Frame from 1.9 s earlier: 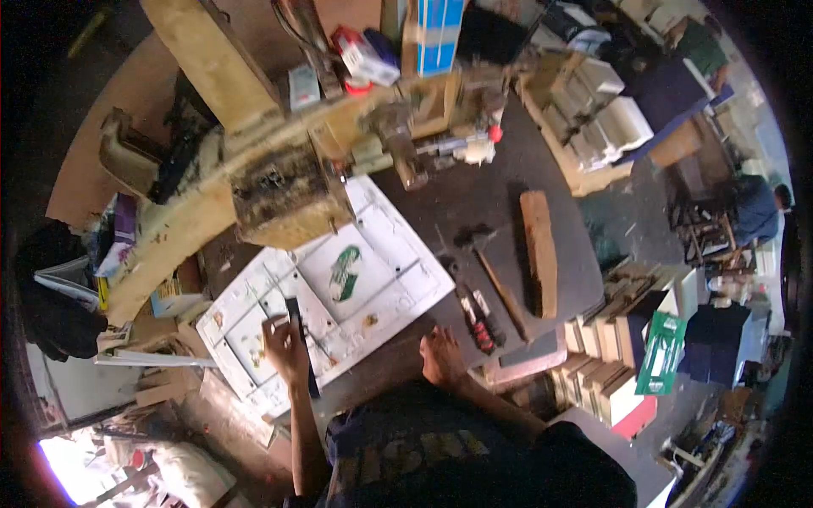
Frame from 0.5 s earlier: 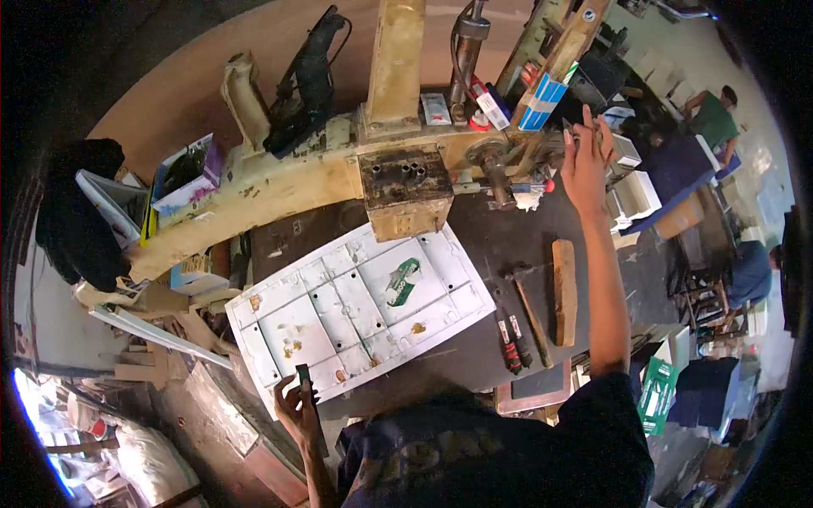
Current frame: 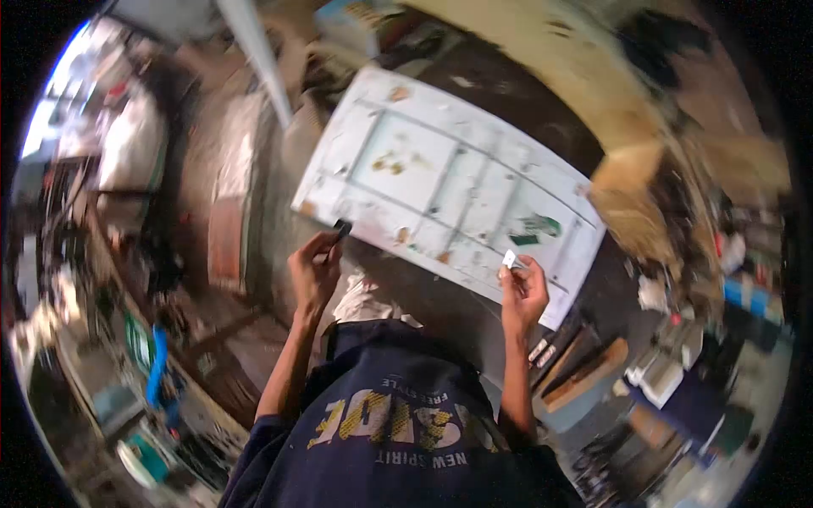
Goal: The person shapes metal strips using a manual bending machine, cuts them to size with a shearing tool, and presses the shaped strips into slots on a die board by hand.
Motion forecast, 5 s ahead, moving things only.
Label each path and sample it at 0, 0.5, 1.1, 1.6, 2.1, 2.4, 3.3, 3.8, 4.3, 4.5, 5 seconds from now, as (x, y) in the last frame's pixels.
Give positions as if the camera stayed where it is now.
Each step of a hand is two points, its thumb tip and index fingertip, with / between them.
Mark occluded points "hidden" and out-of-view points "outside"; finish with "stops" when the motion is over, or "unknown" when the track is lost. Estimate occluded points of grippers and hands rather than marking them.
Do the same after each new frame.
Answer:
long dark metal strip: (333, 241) (335, 219) stops
small flat marking blade: (509, 259) (429, 246) (428, 251) (428, 251) (408, 244) (405, 244) (356, 209) (358, 219) stops
left hand: (336, 242)/(336, 238) (340, 227)/(338, 214) stops
right hand: (508, 271)/(518, 260) (433, 250)/(438, 242) (432, 250)/(439, 242) (431, 250)/(432, 244) (417, 245)/(417, 236) (414, 244)/(412, 236) (359, 207)/(361, 204) (358, 213)/(361, 209) stops

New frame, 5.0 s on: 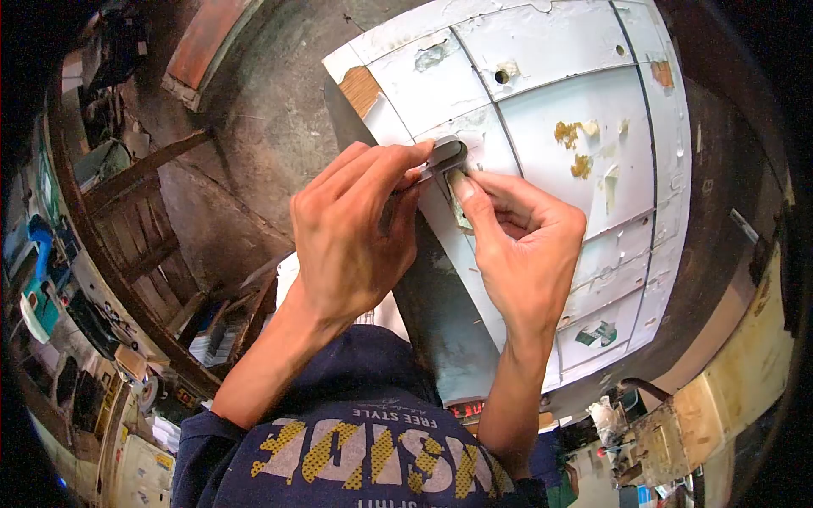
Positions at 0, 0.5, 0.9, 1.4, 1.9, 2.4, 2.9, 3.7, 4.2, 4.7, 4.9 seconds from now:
small flat marking blade: (459, 201) (482, 231) hidden hidden hidden hidden hidden hidden hidden hidden hidden
left hand: (408, 186)/(427, 149) (398, 187)/(408, 140) unknown
right hand: (466, 186)/(469, 183) (491, 227)/(499, 214) unknown

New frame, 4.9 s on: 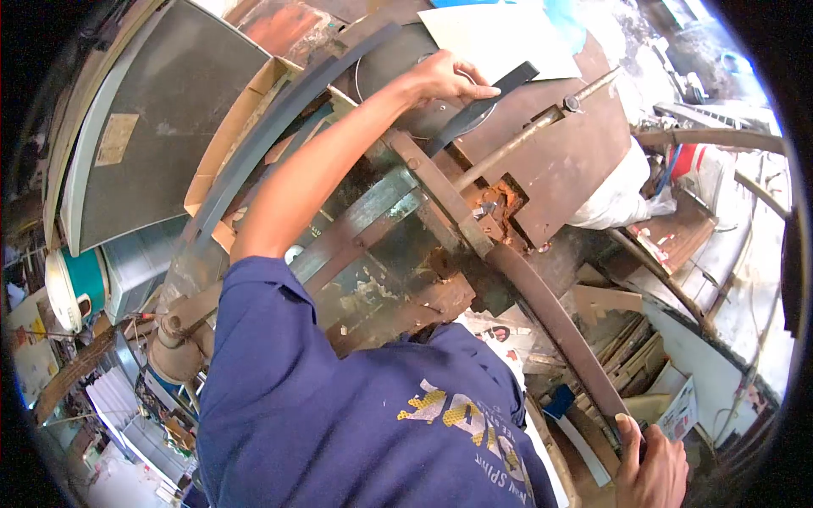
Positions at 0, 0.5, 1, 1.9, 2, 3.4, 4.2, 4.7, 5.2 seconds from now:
long dark metal strip: (476, 110) (460, 144) (415, 171) (359, 219) (361, 212) (379, 192) (375, 229) (375, 229) hidden
rusty shear lever: (565, 330) (566, 331) (563, 329) (567, 328) (569, 325) (544, 313) (498, 358) (494, 335) hidden
left hand: (499, 100)/(486, 97) (483, 133)/(469, 134) (382, 182)/(439, 136) (357, 223)/(348, 196) (374, 214)/(361, 199) (387, 195)/(368, 204) (447, 176)/(426, 177) (587, 236)/(606, 198) (581, 502)/(602, 486)
right hand: (629, 422)/(637, 447) (628, 425)/(637, 438) (628, 427)/(642, 444) (624, 424)/(627, 427) (622, 423)/(624, 425) (567, 366)/(564, 362) (555, 378)/(559, 380) (542, 357)/(548, 360) (566, 487)/(581, 485)

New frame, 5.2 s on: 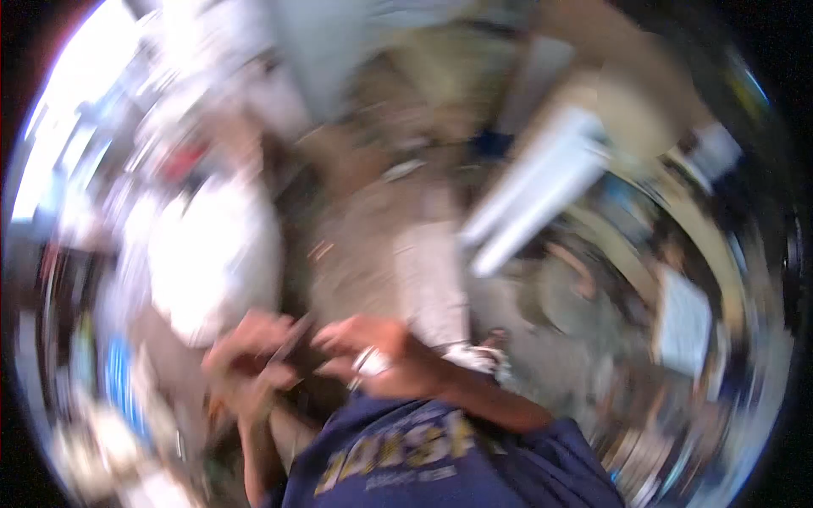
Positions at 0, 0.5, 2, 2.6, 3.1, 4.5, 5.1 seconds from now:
short bent metal piece: (292, 340) (706, 337) (727, 365) (728, 373) (723, 385) outside outside
left hand: (307, 381)/(285, 326) (709, 324)/(700, 323) (729, 364)/(726, 363) (730, 373)/(728, 372) (725, 385)/(723, 384) outside outside
right hand: (340, 369)/(330, 338) (707, 353)/(707, 347) (748, 350)/(754, 348) (751, 347)/(754, 346) (754, 347)/(756, 347) outside outside

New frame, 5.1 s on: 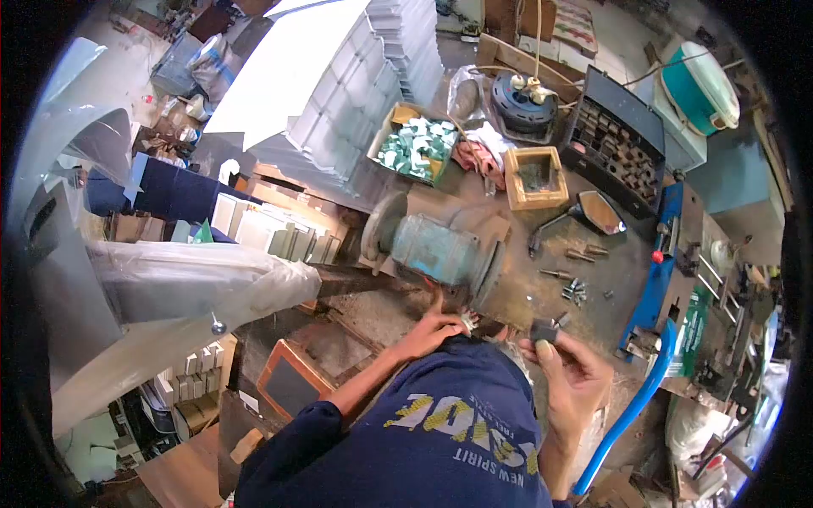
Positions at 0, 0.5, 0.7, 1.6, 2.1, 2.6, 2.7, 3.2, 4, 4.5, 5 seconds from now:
short bent metal piece: (544, 333) (533, 354) (529, 360) (555, 366) (518, 363) (498, 342) (505, 342) (486, 322) (482, 317) stops
left hand: (458, 330)/(463, 329) (521, 349)/(536, 337) (523, 357)/(537, 350) (499, 385)/(495, 376) (509, 366)/(529, 351) (464, 327)/(482, 330) (426, 294)/(451, 310) (418, 248)/(432, 273) stops
right hand: (539, 346)/(540, 331) (539, 388)/(548, 364) (529, 389)/(542, 377) (551, 385)/(560, 371) (520, 401)/(525, 372) (502, 367)/(507, 349) (508, 356)/(510, 341) (491, 340)/(494, 323) (486, 334)/(489, 327) stops

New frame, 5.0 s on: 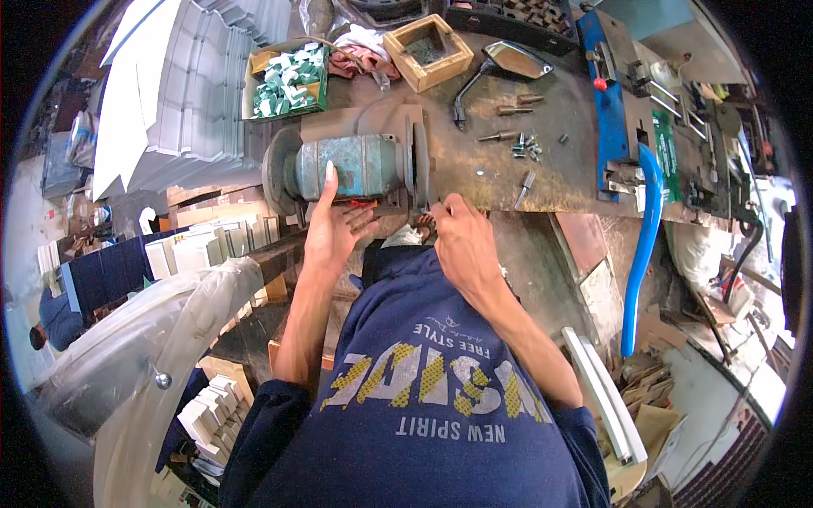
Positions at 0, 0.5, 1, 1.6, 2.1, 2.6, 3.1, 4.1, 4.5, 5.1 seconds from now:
short bent metal piece: (428, 215) (427, 211) (488, 218) (691, 229) (707, 206) (655, 66) (649, 61) (635, 63) stops
blue bending machine lever: (644, 248) (644, 248) (644, 248) (644, 248) (644, 248) (642, 213) (661, 192) (646, 199) (647, 196) (640, 207)
left hand: (327, 172)/(362, 192) (326, 172)/(363, 192) (448, 244)/(443, 201) (674, 228)/(682, 205) (710, 202)/(703, 195) (651, 68)/(656, 60) (641, 57)/(651, 55) (631, 63)/(638, 59) stops
right hand: (444, 227)/(443, 219) (440, 228)/(440, 213) (508, 240)/(515, 214) (693, 240)/(723, 209) (713, 220)/(735, 196) (639, 242)/(629, 266) (667, 224)/(665, 257) (653, 229)/(649, 252) (657, 227)/(651, 250) (648, 240)/(640, 259)

